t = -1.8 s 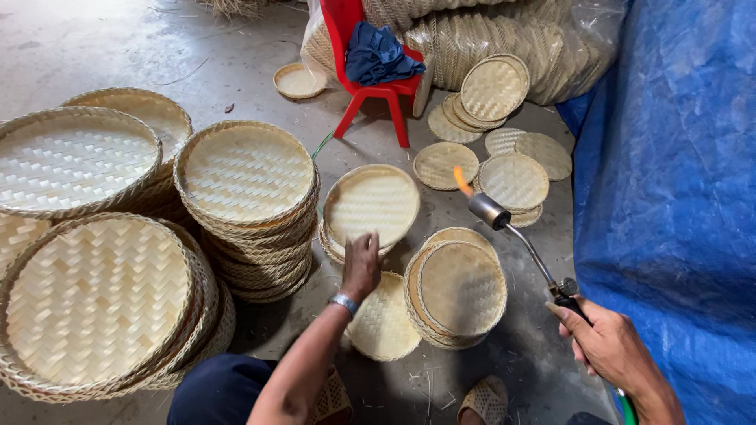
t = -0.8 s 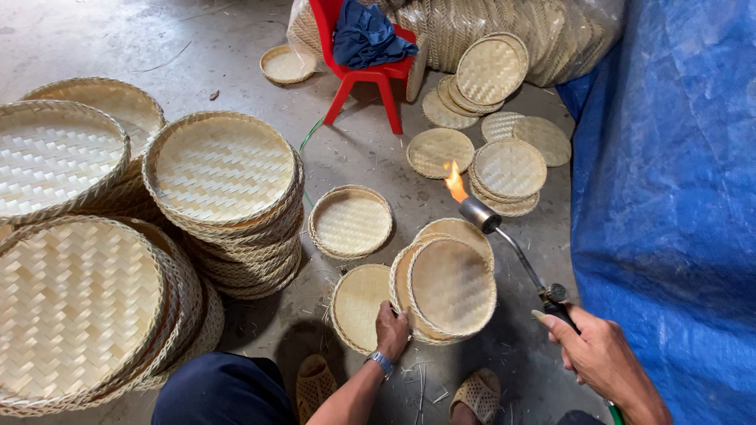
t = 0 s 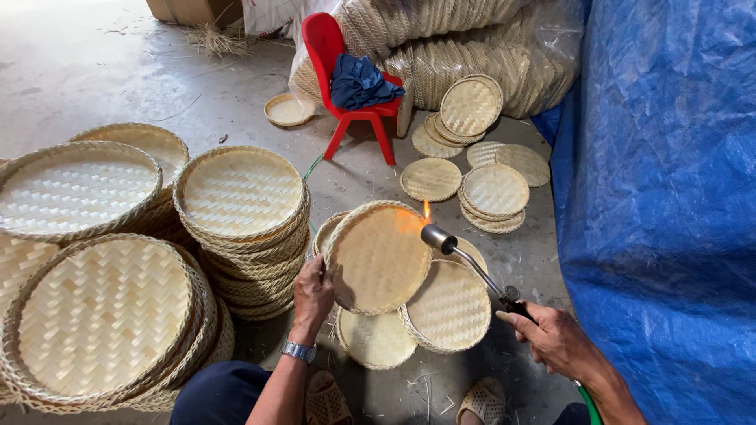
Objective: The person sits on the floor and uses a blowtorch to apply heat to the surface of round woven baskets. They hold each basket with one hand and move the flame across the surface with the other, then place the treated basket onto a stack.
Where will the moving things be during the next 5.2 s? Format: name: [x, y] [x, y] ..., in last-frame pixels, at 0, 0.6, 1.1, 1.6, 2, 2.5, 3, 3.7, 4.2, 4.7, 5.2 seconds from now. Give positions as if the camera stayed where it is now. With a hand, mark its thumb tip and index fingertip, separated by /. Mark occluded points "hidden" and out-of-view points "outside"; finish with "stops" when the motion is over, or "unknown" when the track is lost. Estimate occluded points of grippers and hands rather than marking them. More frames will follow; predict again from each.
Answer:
gas blowtorch: [482, 275] [490, 293] [457, 320] [481, 272] [410, 252] [454, 259] [475, 261] [455, 222] [466, 247] [455, 298] [459, 294]
round woven bamboo basket: [377, 257] [371, 239] [360, 229] [366, 236] [381, 250] [367, 261] [377, 242] [424, 305] [404, 293] [355, 226] [351, 227]
left hand: [333, 267]/[330, 260] [330, 265]/[331, 257] [328, 265]/[330, 259] [332, 270]/[333, 262] [338, 278]/[338, 265] [322, 279]/[321, 260] [346, 274]/[348, 272] [366, 288]/[343, 251] [360, 267]/[361, 267] [323, 251]/[314, 238] [316, 250]/[305, 241]
right hand: [509, 317]/[509, 331] [521, 340]/[522, 348] [490, 364]/[488, 366] [501, 313]/[509, 333] [440, 290]/[445, 299] [478, 298]/[483, 313] [486, 317]/[494, 325] [465, 286]/[479, 274] [481, 302]/[479, 304] [481, 352]/[478, 345] [488, 339]/[487, 349]

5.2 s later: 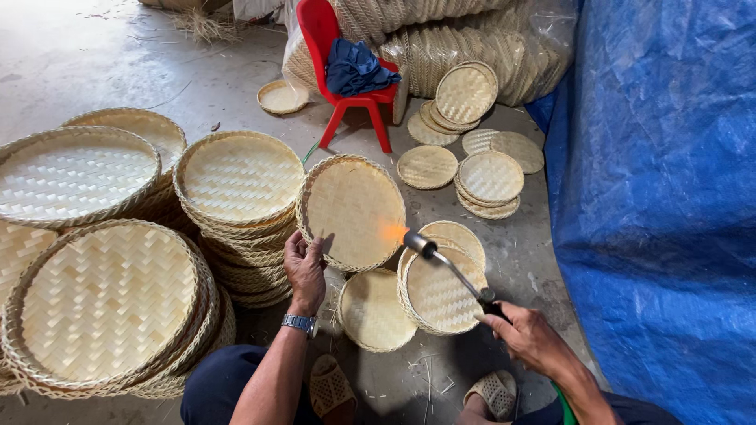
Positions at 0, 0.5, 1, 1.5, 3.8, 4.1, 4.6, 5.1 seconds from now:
gas blowtorch: [459, 276] [468, 263] [474, 250] [474, 242] hidden [439, 232] [452, 238] [458, 239]
round woven bamboo basket: [352, 213] [359, 222] [366, 232] [372, 238] [355, 242] [356, 238] [350, 232] [348, 229]
left hand: [317, 236]/[307, 227] [317, 236]/[308, 225] [318, 236]/[315, 225] [327, 240]/[323, 227] [324, 232]/[331, 240] [315, 235]/[325, 239] [295, 234]/[307, 231] [286, 235]/[297, 224]
right hand: [488, 319]/[487, 328] [490, 304]/[502, 324] [499, 289]/[511, 312] [495, 278]/[506, 300] unknown

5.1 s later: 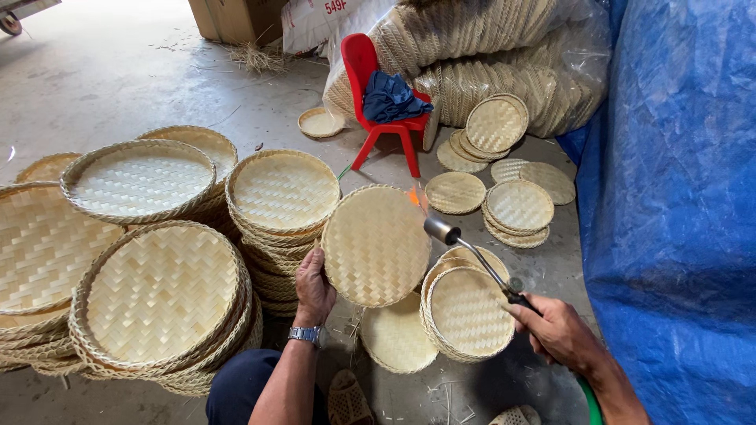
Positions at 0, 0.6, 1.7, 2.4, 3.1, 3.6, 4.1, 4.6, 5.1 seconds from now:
gas blowtorch: [484, 262] [496, 254] [494, 264] [459, 284] [507, 302] [522, 291] [488, 278] [555, 266] [544, 274]
round woven bamboo basket: [376, 246] [378, 251] [382, 244] [384, 237] [378, 232] [386, 228] [410, 254] [396, 236] [378, 245]
left hand: [316, 247]/[327, 238] [325, 243]/[339, 244] [330, 241]/[345, 234] [348, 247]/[358, 235] [324, 241]/[332, 228] [323, 231]/[336, 221] [373, 244]/[385, 241] [402, 271]/[405, 254] [390, 348]/[359, 349]
right hand: [510, 308]/[515, 325] [533, 300]/[540, 324] [523, 312]/[530, 336] [499, 328]/[512, 349] [546, 343]/[556, 371] [553, 333]/[562, 362] [534, 323]/[532, 338] [577, 312]/[582, 337] [565, 323]/[572, 344]

